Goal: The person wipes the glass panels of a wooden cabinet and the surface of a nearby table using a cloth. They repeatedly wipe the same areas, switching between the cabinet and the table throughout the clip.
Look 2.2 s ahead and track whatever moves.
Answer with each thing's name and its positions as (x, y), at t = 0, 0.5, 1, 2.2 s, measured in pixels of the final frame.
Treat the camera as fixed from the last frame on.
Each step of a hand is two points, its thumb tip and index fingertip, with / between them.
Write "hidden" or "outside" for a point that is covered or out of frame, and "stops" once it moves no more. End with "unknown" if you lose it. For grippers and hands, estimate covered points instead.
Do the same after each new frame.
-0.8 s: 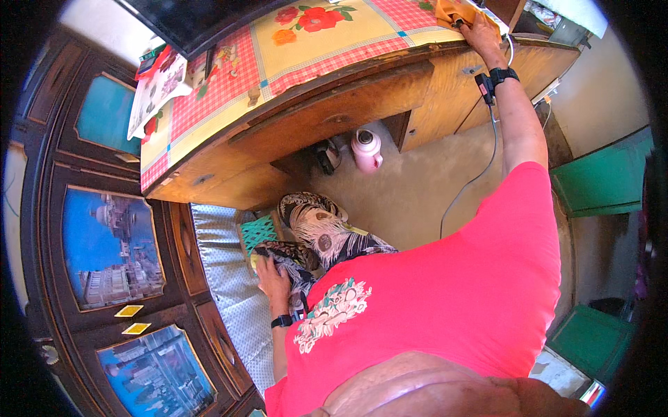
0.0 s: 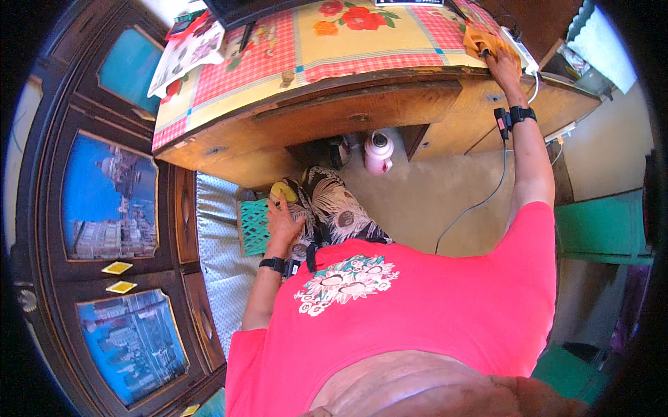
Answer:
orange cloth: (486, 43) (442, 36) (296, 62) (419, 31)
left hand: (302, 219)/(279, 193) (298, 232)/(274, 212) (285, 231)/(261, 219) (284, 230)/(261, 220)
right hand: (488, 54)/(498, 46) (445, 49)/(454, 43) (309, 69)/(312, 57) (423, 45)/(433, 42)

